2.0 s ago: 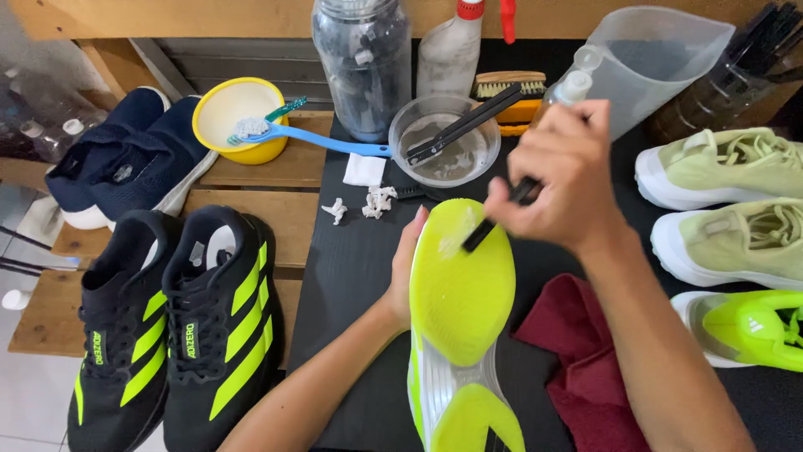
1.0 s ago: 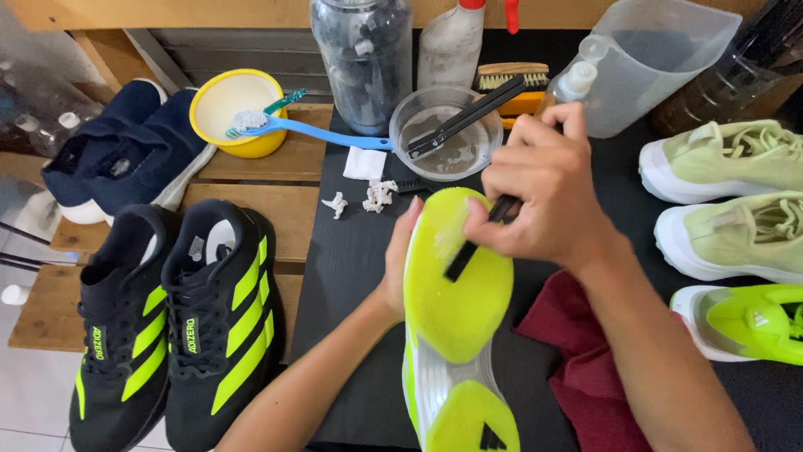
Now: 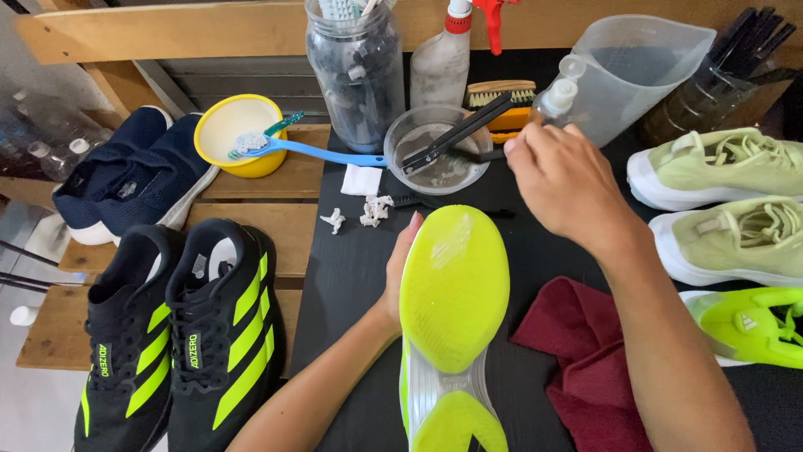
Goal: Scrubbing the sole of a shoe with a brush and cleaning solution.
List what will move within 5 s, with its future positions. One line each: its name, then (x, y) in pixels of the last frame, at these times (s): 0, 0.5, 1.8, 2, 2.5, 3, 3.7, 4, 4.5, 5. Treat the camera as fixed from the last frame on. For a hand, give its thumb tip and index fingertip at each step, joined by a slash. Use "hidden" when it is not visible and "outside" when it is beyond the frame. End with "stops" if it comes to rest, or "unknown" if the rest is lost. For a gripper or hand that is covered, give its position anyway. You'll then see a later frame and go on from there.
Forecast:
black scrubbing brush: (496, 154) (473, 166) (493, 137) (488, 143) (511, 157) (470, 226) (493, 219) (487, 224) (469, 243) (481, 230)
left hand: (416, 219)/(461, 234) (413, 217)/(457, 235) (415, 218)/(461, 238) (416, 213)/(461, 235) (410, 216)/(459, 234) (416, 209)/(471, 230) (414, 222)/(475, 249) (413, 221)/(476, 237) (418, 222)/(487, 250) (423, 223)/(492, 242)
right hand: (514, 141)/(531, 173) (495, 179)/(480, 172) (517, 148)/(497, 128) (499, 154)/(495, 140) (507, 127)/(529, 173) (445, 207)/(500, 206) (478, 188)/(518, 191) (470, 192)/(513, 195) (458, 209)/(493, 214) (474, 195)/(505, 203)

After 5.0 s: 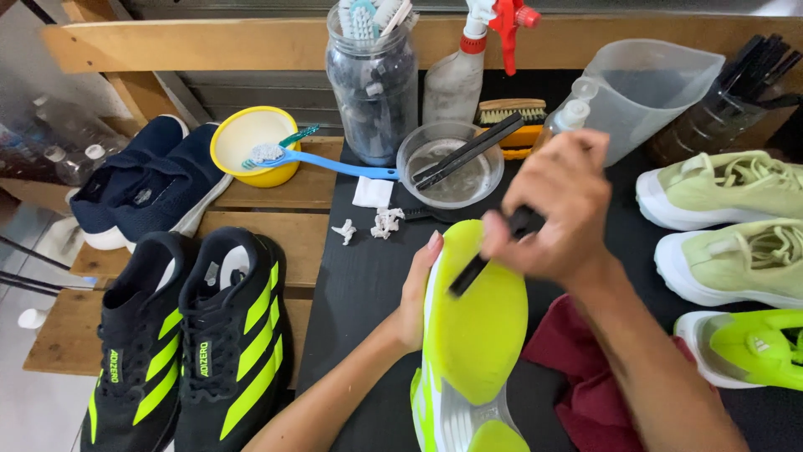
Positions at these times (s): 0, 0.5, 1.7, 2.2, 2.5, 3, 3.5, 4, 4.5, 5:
neon yellow running shoe with white midsole: (470, 354) (472, 356) (477, 366) (477, 369) (471, 364) (465, 361) (467, 363) (470, 360) stops
black scrubbing brush: (496, 245) (503, 232) (499, 250) (500, 246) (489, 250) (474, 270) (478, 275) (493, 259) (488, 262) (485, 271)
left hand: (436, 236)/(504, 256) (440, 234)/(502, 254) (464, 244)/(515, 276) (466, 244)/(512, 278) (458, 240)/(497, 268) (450, 234)/(498, 259) (455, 235)/(500, 271) (451, 232)/(503, 263) (438, 234)/(492, 253) (436, 231)/(491, 257)
right hand: (490, 211)/(520, 219) (498, 195)/(531, 210) (485, 220)/(519, 225) (488, 213)/(523, 221) (477, 219)/(513, 225) (461, 238)/(493, 244) (466, 245)/(501, 251) (483, 227)/(518, 233) (473, 234)/(511, 235) (471, 241)/(512, 245)

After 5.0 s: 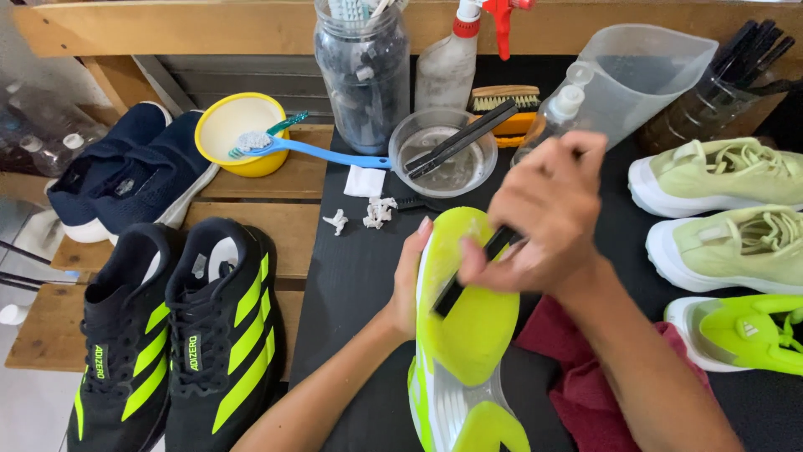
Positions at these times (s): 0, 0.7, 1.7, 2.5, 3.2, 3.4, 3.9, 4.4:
black scrubbing brush: (481, 260) (487, 256) (490, 244) (504, 170) (488, 169) (486, 171) (501, 147) (528, 107)
left hand: (430, 221)/(486, 247) (421, 218)/(475, 239) (412, 212)/(469, 239) (411, 214)/(471, 227) (446, 220)/(480, 252) (444, 222)/(481, 255) (445, 226)/(483, 259) (432, 220)/(469, 250)
right hand: (467, 230)/(508, 233) (470, 229)/(513, 233) (471, 216)/(514, 225) (501, 143)/(537, 179) (503, 172)/(491, 169) (497, 177)/(490, 175) (509, 153)/(493, 145) (542, 120)/(541, 119)

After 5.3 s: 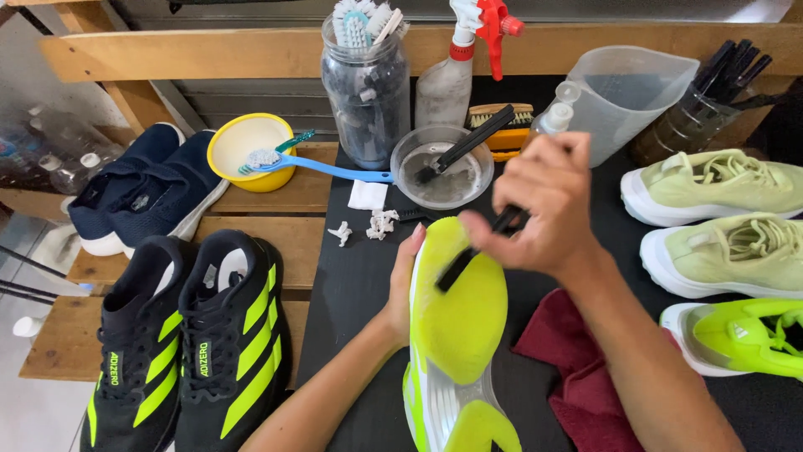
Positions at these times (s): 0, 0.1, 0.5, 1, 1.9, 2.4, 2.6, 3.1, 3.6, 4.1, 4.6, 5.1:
black scrubbing brush: (484, 240) (487, 240) (503, 227) (499, 232) (495, 241) (494, 243) (509, 227) (496, 246) (492, 254) (503, 226) (492, 242) (495, 245)
left hand: (422, 221)/(476, 241) (418, 223)/(473, 243) (415, 214)/(474, 234) (410, 216)/(468, 231) (420, 208)/(477, 240) (419, 203)/(469, 246) (415, 204)/(479, 247) (406, 209)/(466, 241) (405, 218)/(467, 243) (408, 228)/(475, 237) stops
right hand: (461, 214)/(514, 220) (459, 214)/(512, 221) (469, 207)/(531, 212) (462, 213)/(522, 212) (463, 222)/(516, 221) (460, 225)/(515, 227) (481, 205)/(533, 214) (462, 227)/(515, 224) (459, 230)/(512, 231) (491, 196)/(533, 210) (476, 218)/(513, 221) (477, 219)/(515, 227)

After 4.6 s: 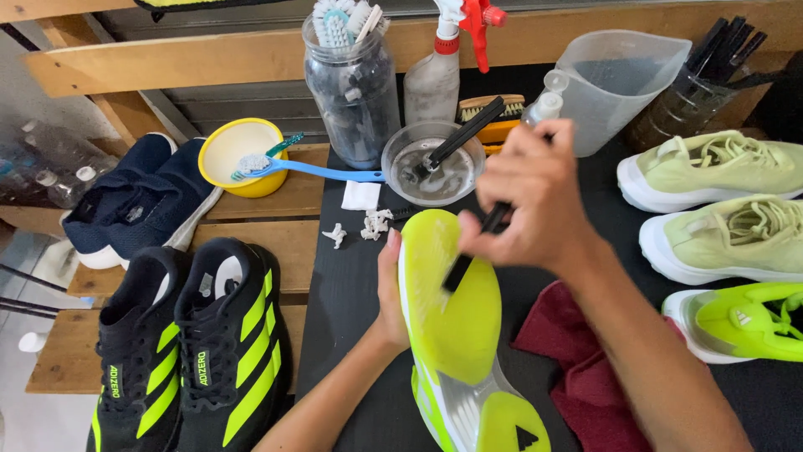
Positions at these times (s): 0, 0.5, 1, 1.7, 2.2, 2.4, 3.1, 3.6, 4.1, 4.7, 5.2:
black scrubbing brush: (482, 239) (484, 242) (495, 225) (486, 240) (488, 229) (472, 250) (471, 240) (467, 254) (478, 233) (484, 223) (466, 259)
left hand: (396, 231)/(457, 230) (401, 229)/(461, 235) (404, 229)/(463, 236) (403, 230)/(461, 237) (404, 227)/(462, 237) (397, 229)/(444, 245) (391, 223)/(451, 231) (395, 224)/(446, 236) (401, 217)/(462, 232) stops
right hand: (464, 215)/(502, 216) (465, 217)/(504, 223) (478, 199)/(518, 208) (463, 214)/(506, 219) (470, 203)/(508, 212) (436, 227)/(490, 231) (438, 217)/(489, 224) (432, 234)/(483, 235) (450, 209)/(499, 217) (461, 204)/(503, 210) (437, 236)/(483, 238)

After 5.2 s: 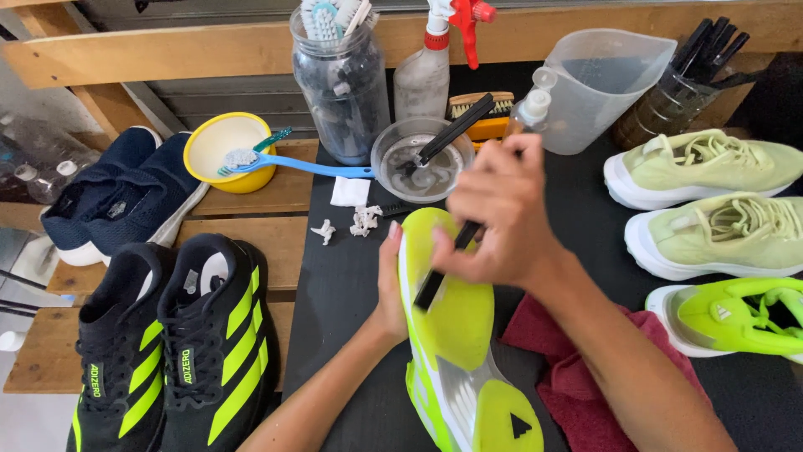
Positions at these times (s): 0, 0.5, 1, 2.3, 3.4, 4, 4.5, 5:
black scrubbing brush: (454, 254) (477, 220) (466, 259) (483, 233) (460, 236) (450, 249) (473, 211) (474, 229)
right hand: (425, 231)/(471, 233) (446, 198)/(495, 208) (436, 229)/(486, 231) (456, 204)/(501, 214) (436, 214)/(476, 222) (425, 222)/(469, 229) (452, 189)/(486, 201) (446, 204)/(491, 214)

